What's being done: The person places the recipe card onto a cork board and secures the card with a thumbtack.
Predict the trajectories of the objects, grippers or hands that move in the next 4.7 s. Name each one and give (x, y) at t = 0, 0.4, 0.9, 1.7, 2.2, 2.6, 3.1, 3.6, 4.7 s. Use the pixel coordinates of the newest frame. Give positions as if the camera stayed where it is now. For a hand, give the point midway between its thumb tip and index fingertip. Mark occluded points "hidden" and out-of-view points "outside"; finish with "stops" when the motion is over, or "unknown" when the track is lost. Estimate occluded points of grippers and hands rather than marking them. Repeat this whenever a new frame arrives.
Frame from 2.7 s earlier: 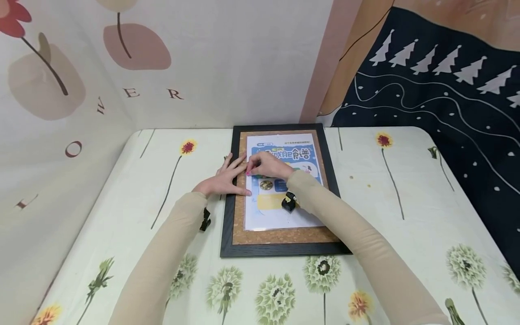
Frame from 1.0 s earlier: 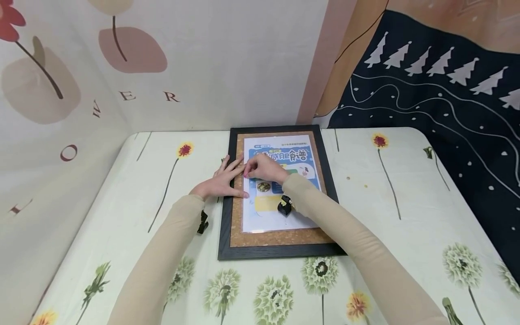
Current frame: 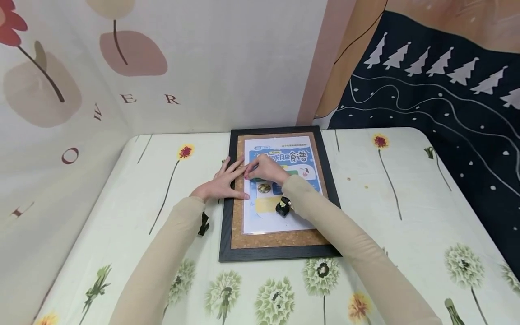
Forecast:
right hand: (238, 177) (241, 175) (253, 175) (275, 177) (290, 176) (299, 174) (314, 173) (332, 172) (362, 184)

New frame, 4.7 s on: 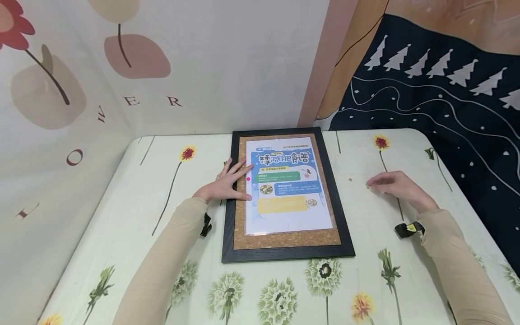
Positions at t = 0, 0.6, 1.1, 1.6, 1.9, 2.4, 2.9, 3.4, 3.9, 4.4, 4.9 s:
yellow thumbtack: (368, 187) (368, 187) (363, 184) (360, 183) (353, 179) (342, 176) (334, 174) (325, 173) (319, 174) stops
right hand: (363, 185) (362, 187) (360, 182) (354, 181) (349, 180) (339, 178) (330, 176) (320, 173) (315, 175) stops

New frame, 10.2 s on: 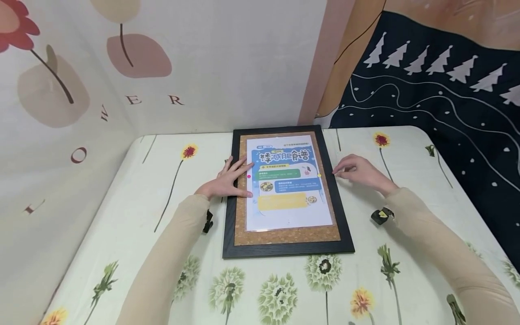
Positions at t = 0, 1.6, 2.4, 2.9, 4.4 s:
white thumbtack: hidden hidden (344, 175) (336, 173) (305, 187)
right hand: (331, 174) (345, 173) (337, 173) (331, 173) (298, 188)

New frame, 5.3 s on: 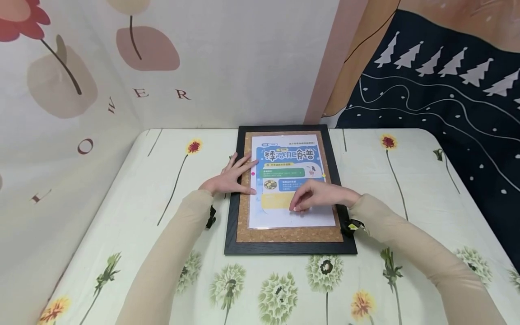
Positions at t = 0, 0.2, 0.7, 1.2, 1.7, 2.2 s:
right hand: (286, 210) (286, 213) (284, 219) stops

